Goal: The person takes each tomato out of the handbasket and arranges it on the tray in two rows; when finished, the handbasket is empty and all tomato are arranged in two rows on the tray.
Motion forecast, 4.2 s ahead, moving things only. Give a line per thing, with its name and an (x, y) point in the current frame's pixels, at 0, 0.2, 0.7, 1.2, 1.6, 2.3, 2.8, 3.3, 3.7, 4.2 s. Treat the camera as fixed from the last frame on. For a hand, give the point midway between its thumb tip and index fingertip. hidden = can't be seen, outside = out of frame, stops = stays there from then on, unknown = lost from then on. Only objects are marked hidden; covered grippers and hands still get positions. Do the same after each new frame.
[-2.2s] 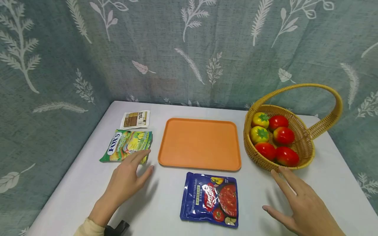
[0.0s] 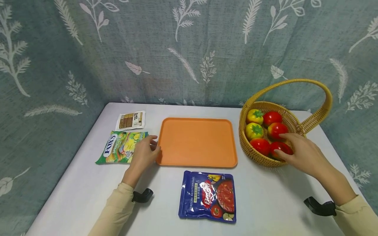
red tomato: (281, 150) (281, 150) (278, 149) (278, 149) (280, 146) (283, 139) (283, 136) (277, 138) (268, 137) (255, 134)
right hand: (272, 144) (271, 144) (270, 148) (268, 148) (270, 146) (274, 139) (274, 137) (268, 139) (259, 139) (246, 136)

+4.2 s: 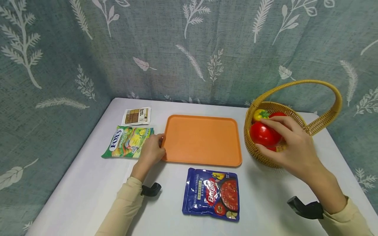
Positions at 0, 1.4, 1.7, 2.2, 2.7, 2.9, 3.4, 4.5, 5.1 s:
red tomato: (265, 134) (235, 121) (231, 120) (225, 118) (224, 118) (223, 119) (221, 121) (222, 124) (222, 124)
right hand: (254, 135) (225, 122) (221, 120) (216, 117) (214, 117) (214, 118) (212, 120) (215, 123) (215, 123)

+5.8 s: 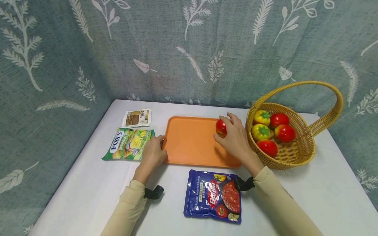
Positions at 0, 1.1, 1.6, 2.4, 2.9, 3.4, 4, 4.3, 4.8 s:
right hand: (212, 126) (222, 134) (242, 141) (266, 141) (272, 140) (271, 140) (265, 141) (262, 141) (260, 144)

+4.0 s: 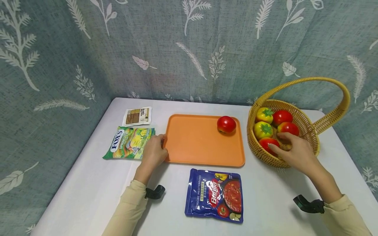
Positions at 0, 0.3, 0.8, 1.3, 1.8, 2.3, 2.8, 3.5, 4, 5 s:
red and yellow tomato: (269, 146) (269, 146) (270, 145) (274, 143) (273, 139) (266, 139) (248, 141) (233, 146) (229, 145) (229, 148)
right hand: (268, 140) (264, 140) (263, 143) (267, 140) (266, 137) (260, 138) (243, 141) (227, 145) (223, 145) (222, 148)

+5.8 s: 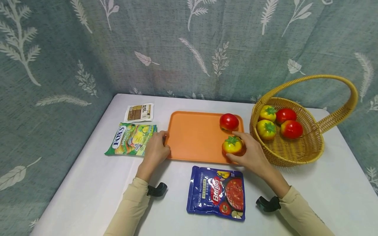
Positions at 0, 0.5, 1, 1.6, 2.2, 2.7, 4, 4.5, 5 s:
right hand: (224, 144) (225, 145) (227, 146) (244, 145) (262, 137) (272, 132) (263, 129) (258, 128) (258, 130)

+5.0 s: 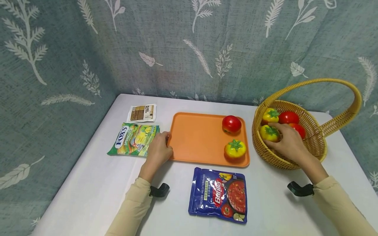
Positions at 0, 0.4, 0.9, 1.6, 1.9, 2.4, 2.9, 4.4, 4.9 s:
yellow tomato with green stem: (270, 134) (273, 133) (274, 132) (271, 132) (265, 131) (255, 132) (244, 132) (218, 138) (213, 142)
right hand: (261, 132) (264, 133) (265, 133) (261, 132) (257, 132) (245, 132) (235, 132) (209, 138) (204, 142)

